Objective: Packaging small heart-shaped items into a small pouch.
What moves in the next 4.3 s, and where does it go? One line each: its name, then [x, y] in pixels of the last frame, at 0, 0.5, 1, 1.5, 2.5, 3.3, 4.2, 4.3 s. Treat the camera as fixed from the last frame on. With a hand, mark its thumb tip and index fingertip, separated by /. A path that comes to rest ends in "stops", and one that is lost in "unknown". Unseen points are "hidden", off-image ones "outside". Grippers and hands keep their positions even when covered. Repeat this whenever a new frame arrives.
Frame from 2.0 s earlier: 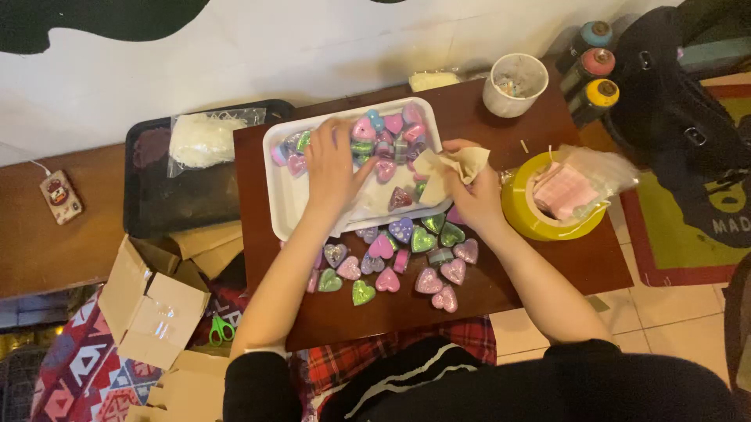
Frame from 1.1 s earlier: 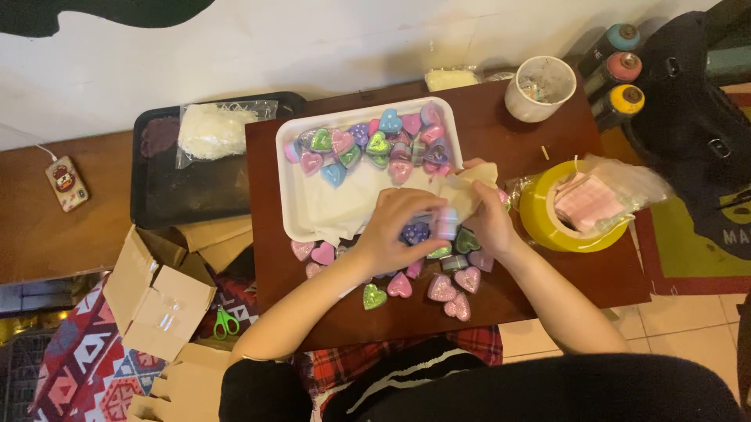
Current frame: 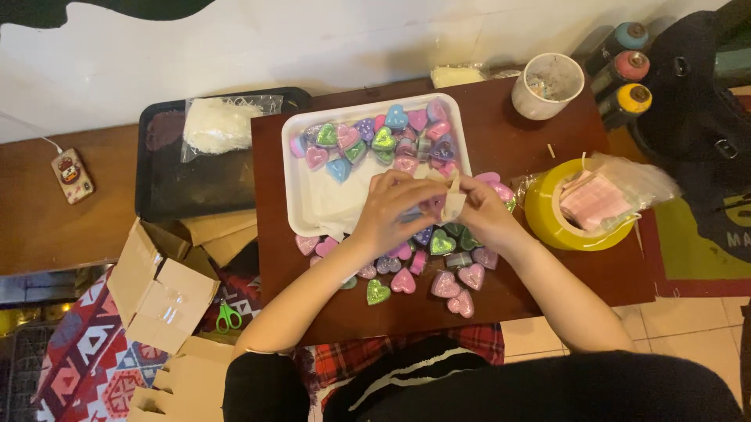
beige paper tissue: [452, 199] [444, 202] [539, 140] [522, 138] [484, 152] [457, 172] [450, 186] [448, 181]
pink layered heart: [432, 207] [420, 210] [447, 166] [485, 152] hidden [489, 161] stops
purple glitter heart: [442, 150] [442, 150] hidden hidden [446, 142] [438, 192] [424, 194] [425, 192]
left hand: [435, 223]/[441, 189] [434, 220]/[435, 175] [456, 191]/[453, 134] [484, 153]/[492, 139] [444, 159]/[454, 131] [441, 210]/[445, 170] [440, 211]/[432, 169] [439, 207]/[425, 163]
right hand: [443, 206]/[434, 185] [444, 214]/[437, 181] [556, 135]/[544, 121] [542, 131]/[527, 122] [498, 150]/[490, 138] [453, 186]/[439, 165] [451, 196]/[444, 188] [451, 194]/[445, 183]

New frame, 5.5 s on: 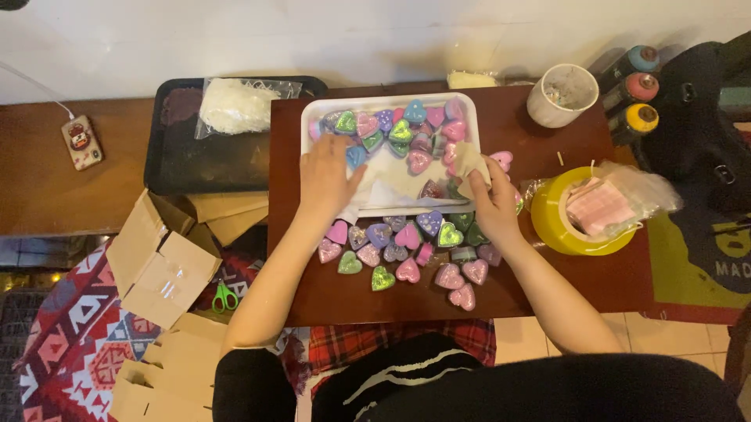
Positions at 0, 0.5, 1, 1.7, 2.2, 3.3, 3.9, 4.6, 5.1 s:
beige paper tissue: [469, 166] [448, 186] [444, 213] [438, 223] [440, 214] [447, 199] [450, 191] [457, 197] [448, 195]
light blue heart: [354, 156] [405, 189] [407, 202] [409, 218] [400, 210] [352, 236] stops
pale pink glitter heart: [366, 124] [366, 124] [366, 124] [366, 124] [366, 124] [379, 136] [411, 163] [448, 218] [433, 200]
left hand: [367, 172]/[356, 145] [398, 208]/[397, 176] [429, 233]/[438, 205] [429, 239]/[416, 203] [402, 233]/[400, 189] [377, 153]/[377, 123] [409, 185]/[400, 144] [446, 227]/[445, 197] [431, 216]/[431, 183]
right hand: [473, 174]/[471, 156] [455, 208]/[454, 174] [442, 224]/[434, 203] [444, 230]/[427, 205] [442, 221]/[430, 205] [449, 208]/[438, 186] [456, 204]/[449, 182] [460, 210]/[445, 188] [447, 221]/[439, 199]

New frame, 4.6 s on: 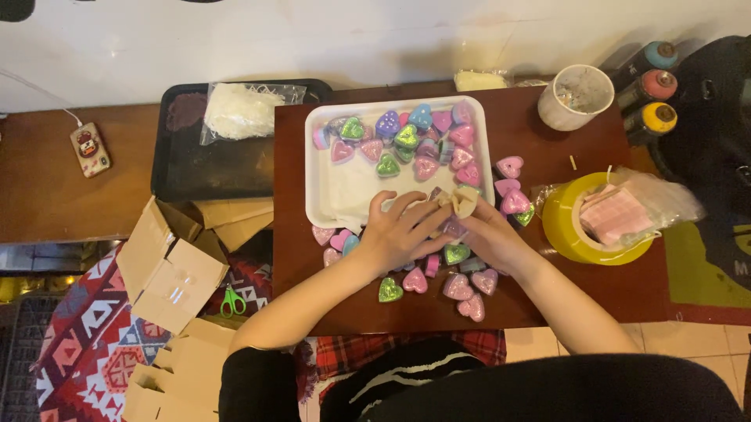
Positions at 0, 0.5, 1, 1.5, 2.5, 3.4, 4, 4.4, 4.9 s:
beige paper tissue: [461, 203] [451, 201] [458, 218] [483, 209] [469, 223] [435, 217] [448, 209] [452, 197] [442, 205]
pale pink glitter heart: [452, 225] [436, 207] [439, 217] [461, 204] [441, 219] [331, 228] [335, 236] stops
pink and blue layered heart: [320, 137] [320, 137] [320, 137] [320, 137] [320, 137] [320, 137] [319, 139] [349, 151] [424, 200]
left hand: [449, 234]/[448, 205] [433, 224]/[433, 191] [438, 235]/[441, 193] [446, 230]/[437, 206] [446, 245]/[458, 200] [339, 243]/[334, 200] [321, 159]/[314, 122] [360, 160]/[352, 134] [423, 219]/[413, 182]
right hand: [464, 216]/[448, 194] [451, 227]/[443, 204] [449, 234]/[440, 196] [464, 223]/[471, 194] [449, 227]/[457, 220] [471, 207]/[469, 200] [448, 220]/[466, 196] [453, 209]/[462, 200] [455, 223]/[441, 183]

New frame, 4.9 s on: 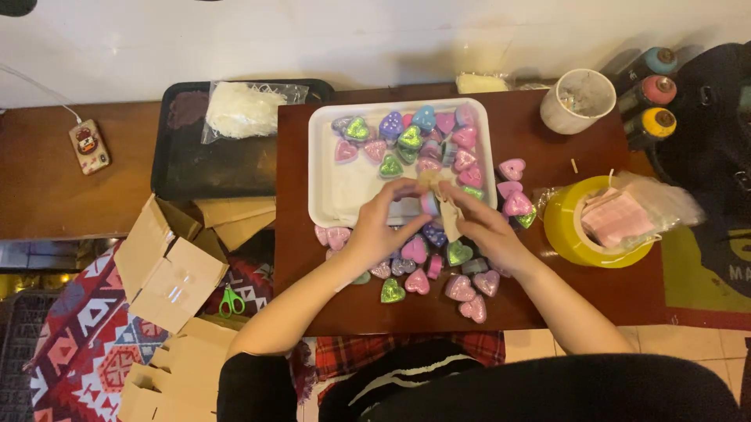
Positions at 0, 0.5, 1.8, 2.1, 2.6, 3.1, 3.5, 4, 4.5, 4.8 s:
beige paper tissue: [446, 209] [454, 220] [493, 188] [486, 195] [496, 180] [490, 187] [478, 191] [475, 191] [464, 193] [461, 212]
pink and blue layered heart: [429, 204] [435, 225] [421, 232] [437, 246] hidden hidden hidden hidden hidden hidden
dark green glitter heart: [390, 166] [390, 166] [390, 166] [390, 166] [390, 166] [390, 166] [390, 166] [397, 167] [423, 180] [454, 192]
left hand: [427, 223]/[418, 186] [436, 237]/[436, 217] [431, 236]/[427, 215] [439, 262]/[444, 238] [477, 242]/[484, 218] [398, 180]/[376, 136] [405, 185]/[396, 147] [403, 185]/[394, 152] [433, 198]/[425, 160] [452, 212]/[454, 161]
right hand: [459, 227]/[446, 187] [452, 225]/[455, 221] [508, 193]/[511, 183] [498, 195]/[501, 187] [510, 186]/[514, 174] [500, 188]/[505, 183] [487, 192]/[490, 183] [483, 191]/[485, 183] [472, 202]/[472, 177] [467, 204]/[457, 173]

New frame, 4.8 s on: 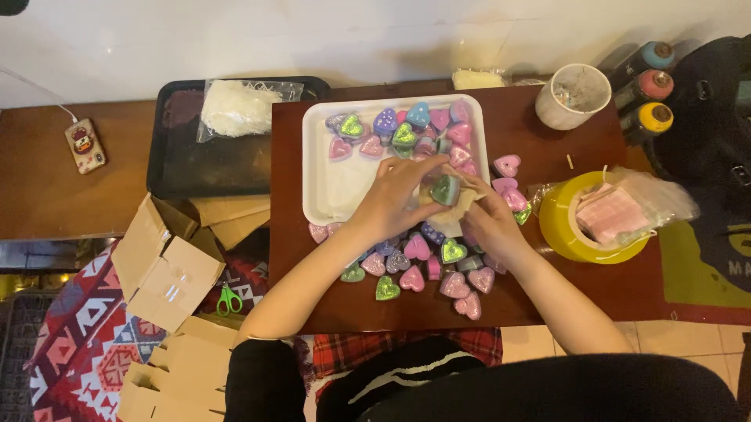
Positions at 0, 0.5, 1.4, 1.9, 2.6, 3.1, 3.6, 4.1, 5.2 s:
beige paper tissue: [454, 209] [468, 211] [465, 203] [454, 207] [435, 173] [428, 192] [434, 183] [439, 195] [432, 195]
dark green glitter heart: [445, 189] [448, 200] [345, 220] [318, 260] [330, 265] stops
bright green glitter heart: [351, 127] [351, 127] [351, 127] [351, 127] [343, 134] [382, 164] [423, 196] [409, 174] [312, 263]
left hand: [444, 208]/[445, 157] [450, 220]/[453, 167] [362, 231]/[348, 203] [327, 271]/[312, 225] [355, 151]/[340, 112] [421, 212]/[418, 160] [414, 187]/[416, 157] [412, 190]/[404, 145] [353, 159]/[333, 123]
right hand: [459, 200]/[449, 169] [465, 200]/[462, 187] [466, 194]/[464, 184] [457, 201]/[456, 188] [443, 179]/[443, 147] [437, 213]/[424, 194] [444, 205]/[432, 171] [443, 198]/[437, 180] [437, 201]/[429, 183]

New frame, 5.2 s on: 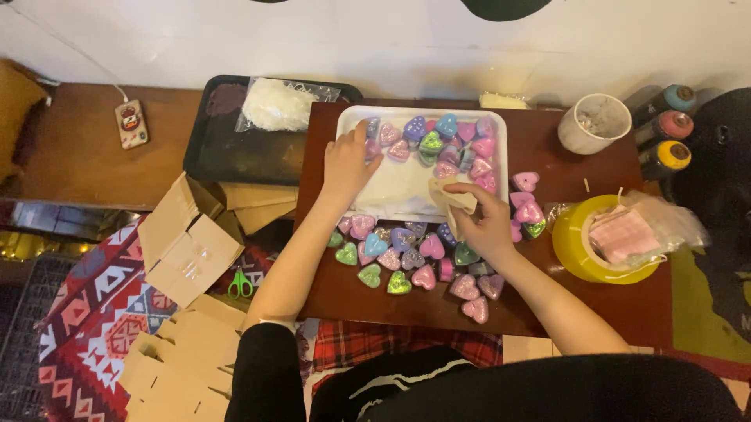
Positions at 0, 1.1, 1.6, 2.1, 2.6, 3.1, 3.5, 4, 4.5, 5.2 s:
beige paper tissue: [452, 202] [447, 222] [455, 219] [445, 220] [451, 209] [451, 203] [451, 201] [468, 200] [471, 208] [478, 194]
pink glitter heart: [372, 150] hidden [433, 212] [393, 195] [329, 225] [334, 228] stops
gray-purple glitter heart: [371, 125] [371, 125] [371, 125] [371, 125] [371, 125] [375, 122] [386, 134] [440, 196] [450, 191] [337, 271]
left hand: [379, 159]/[366, 124] [435, 231]/[438, 186] [442, 228]/[440, 189] [403, 216]/[404, 162] [347, 226]/[331, 187] [374, 136]/[376, 99] [392, 152]/[379, 113] [452, 218]/[455, 166] [447, 211]/[454, 170] [337, 284]/[329, 245]
right hand: [456, 208]/[450, 190] [445, 224]/[438, 201] [449, 222]/[445, 200] [457, 211]/[448, 218] [479, 204]/[457, 199] [473, 193]/[464, 207] [469, 195]/[456, 196] [466, 198]/[462, 187] [471, 209]/[466, 197] [478, 195]/[478, 184]

